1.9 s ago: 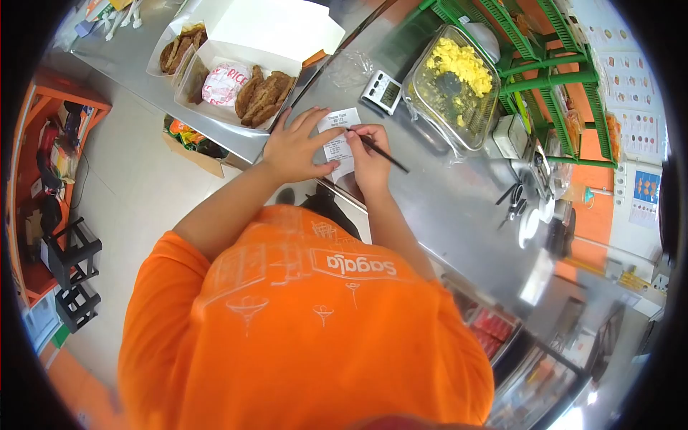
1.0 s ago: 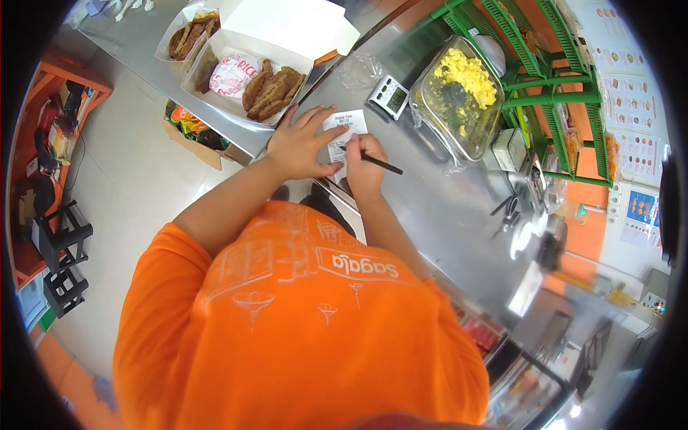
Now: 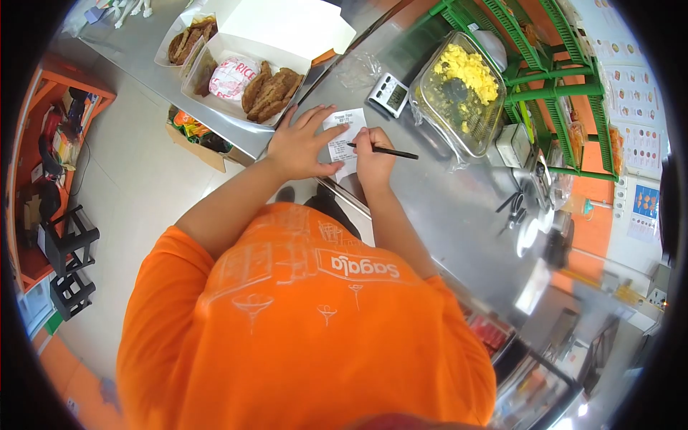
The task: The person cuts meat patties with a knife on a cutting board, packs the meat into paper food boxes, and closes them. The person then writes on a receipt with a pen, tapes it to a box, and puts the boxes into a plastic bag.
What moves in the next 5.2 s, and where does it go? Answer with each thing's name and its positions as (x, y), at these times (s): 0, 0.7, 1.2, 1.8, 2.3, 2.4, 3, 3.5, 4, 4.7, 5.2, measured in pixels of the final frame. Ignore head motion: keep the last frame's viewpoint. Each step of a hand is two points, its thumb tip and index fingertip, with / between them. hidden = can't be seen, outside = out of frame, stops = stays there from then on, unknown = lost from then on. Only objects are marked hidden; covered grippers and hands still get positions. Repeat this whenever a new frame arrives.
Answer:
black pen: (384, 150) (383, 150) (383, 153) (374, 156) (372, 166) (371, 165) (390, 168) (391, 168) (377, 133) (377, 139) (378, 143)
orange Mang Katsu food box: (248, 81) (248, 81) (248, 81) (248, 81) (248, 81) (248, 81) (248, 81) (248, 81) (248, 81) (252, 84) (232, 78)
right hand: (361, 131)/(363, 147) (360, 132)/(363, 148) (360, 134)/(363, 151) (354, 138)/(356, 149) (347, 146)/(347, 156) (346, 144)/(348, 155) (368, 145)/(366, 157) (377, 144)/(376, 159) (372, 144)/(386, 128) (363, 34)/(343, 39) (287, 73)/(298, 55)

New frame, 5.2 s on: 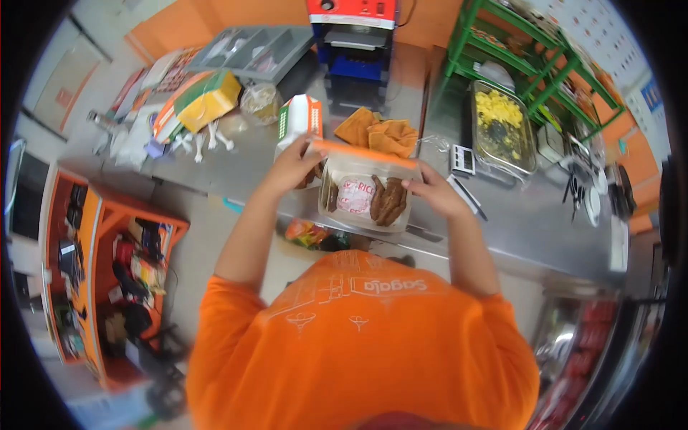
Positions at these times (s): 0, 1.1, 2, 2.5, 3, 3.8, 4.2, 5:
orange Mang Katsu food box: (365, 189) (366, 220) (362, 208) (360, 198) (369, 184) stops
small white food box with yellow lettering: (300, 145) (300, 145) (300, 145) (300, 145) (302, 155) (267, 181) (265, 178) (271, 179)
left hand: (319, 152)/(313, 127) (320, 214)/(323, 194) (326, 224)/(326, 206) (334, 236)/(332, 211) (284, 150)/(271, 140) (236, 165)/(246, 154) (236, 172)/(246, 154) (244, 175)/(256, 164)
right hand: (411, 175)/(405, 160) (405, 212)/(407, 193) (386, 240)/(395, 210) (383, 236)/(380, 217) (400, 165)/(404, 150) (278, 164)/(281, 154) (280, 190)/(267, 165) (273, 184)/(284, 182)

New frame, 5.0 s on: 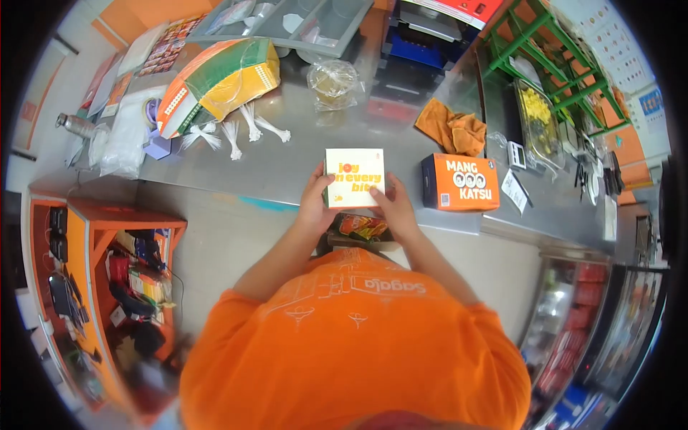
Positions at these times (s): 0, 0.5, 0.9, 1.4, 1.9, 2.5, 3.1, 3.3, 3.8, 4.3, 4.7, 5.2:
orange Mang Katsu food box: (462, 183) (462, 183) (462, 183) (462, 183) (462, 183) (462, 183) (449, 198) (443, 222) (315, 216) (98, 199) (124, 154) (124, 158)
small white food box with yellow lettering: (355, 178) (308, 181) (145, 250) (130, 271) (126, 197) (272, 210) (389, 140) stops
left hand: (333, 179)/(335, 162) (291, 186)/(286, 182) (127, 257)/(127, 251) (114, 277)/(119, 271) (108, 206)/(120, 194) (236, 197)/(268, 212) (431, 210)/(447, 155) (429, 255)/(459, 204) (310, 264)/(323, 205) (107, 228)/(92, 191) (127, 178)/(121, 146) (126, 179)/(115, 150)
right hand: (376, 188)/(377, 182) (326, 191)/(331, 160) (138, 152)/(154, 137) (153, 152)/(159, 155) (123, 211)/(129, 209) (292, 235)/(305, 226) (473, 207)/(481, 197) (460, 233)/(467, 223) (355, 216)/(352, 203) (143, 147)/(158, 138) (149, 133)/(155, 137) (114, 183)/(120, 182)

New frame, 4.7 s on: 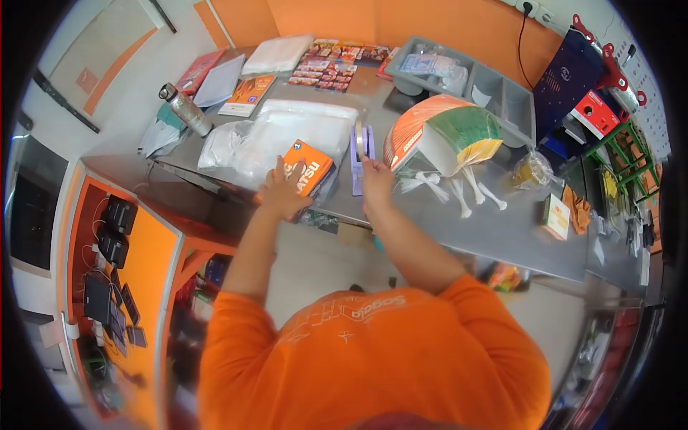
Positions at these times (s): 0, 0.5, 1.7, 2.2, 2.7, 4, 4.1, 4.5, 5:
orange Mang Katsu food box: (300, 172) (301, 178) (498, 246) (550, 225) stops
small white food box with yellow lettering: (556, 217) (556, 217) (556, 217) (567, 202) stops
clear plastic bag: hidden hidden hidden hidden hidden (275, 82) (300, 89) (305, 196) (478, 281)
left hand: (306, 205)/(302, 161) (306, 205)/(293, 162) (500, 278)/(522, 235) (548, 254)/(561, 235) (277, 171)/(283, 162) (277, 63)/(271, 53) (343, 164)/(348, 134) (196, 188)/(244, 145) (441, 247)/(469, 237)
right hand: (364, 161)/(363, 167) (313, 208)/(318, 209) (548, 257)/(560, 239) (579, 225)/(583, 217) (481, 239)/(480, 235) (378, 191)/(388, 162) (342, 177)/(355, 137) (324, 138)/(320, 152) (499, 266)/(482, 265)

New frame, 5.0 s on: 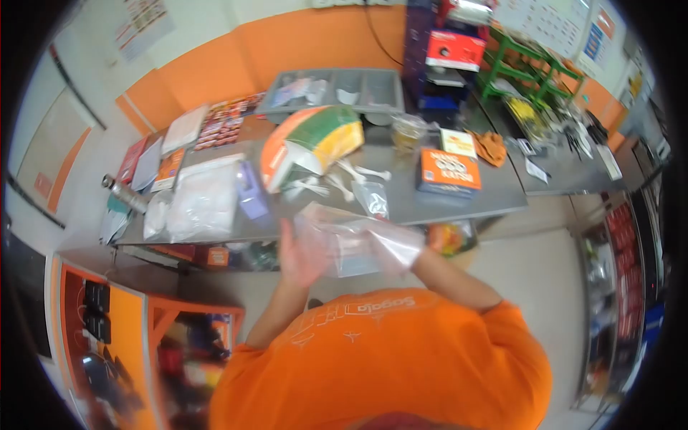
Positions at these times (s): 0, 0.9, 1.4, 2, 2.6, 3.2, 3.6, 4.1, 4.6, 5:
clear plastic bag: (349, 242) (397, 273) (413, 259) (437, 252) (395, 281) (345, 330) (315, 411) outside (315, 426) (320, 419)
left hand: (280, 220)/(315, 206) (395, 296)/(400, 291) (377, 261)/(383, 239) (406, 268)/(410, 261) (393, 284)/(392, 282) (343, 342)/(343, 339) (314, 425)/(316, 422) outside (319, 429)/(316, 423) (315, 421)/(317, 414)
right hand: (374, 223)/(357, 228) (416, 267)/(398, 240) (440, 236)/(414, 205) (470, 235)/(473, 209) (414, 299)/(404, 285) (369, 357)/(360, 346) outside/(324, 426) outside outside outside/(329, 428)

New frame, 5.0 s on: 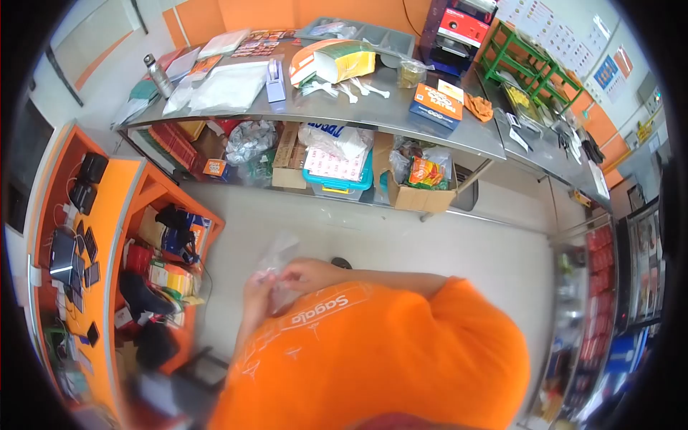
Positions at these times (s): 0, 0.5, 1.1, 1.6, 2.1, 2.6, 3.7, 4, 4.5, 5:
clear plastic bag: (276, 269) (313, 263) (398, 188) (414, 132) (414, 120) (410, 118) (457, 115) (461, 117) (475, 127) (472, 140)
left hand: (270, 275)/(273, 273) (309, 275)/(316, 271) (389, 190)/(391, 188) (427, 111)/(425, 93) (429, 112)/(438, 100) (429, 110)/(434, 100) (446, 116)/(453, 99) (460, 118)/(459, 90) (468, 137)/(462, 117) (463, 153)/(460, 155)
right hand: (286, 286)/(283, 280) (320, 258)/(314, 226) (409, 177)/(413, 177) (452, 116)/(453, 116) (444, 112)/(450, 112) (441, 110)/(444, 109) (459, 116)/(451, 110) (468, 122)/(457, 114) (481, 125)/(479, 119) (480, 129)/(480, 123)

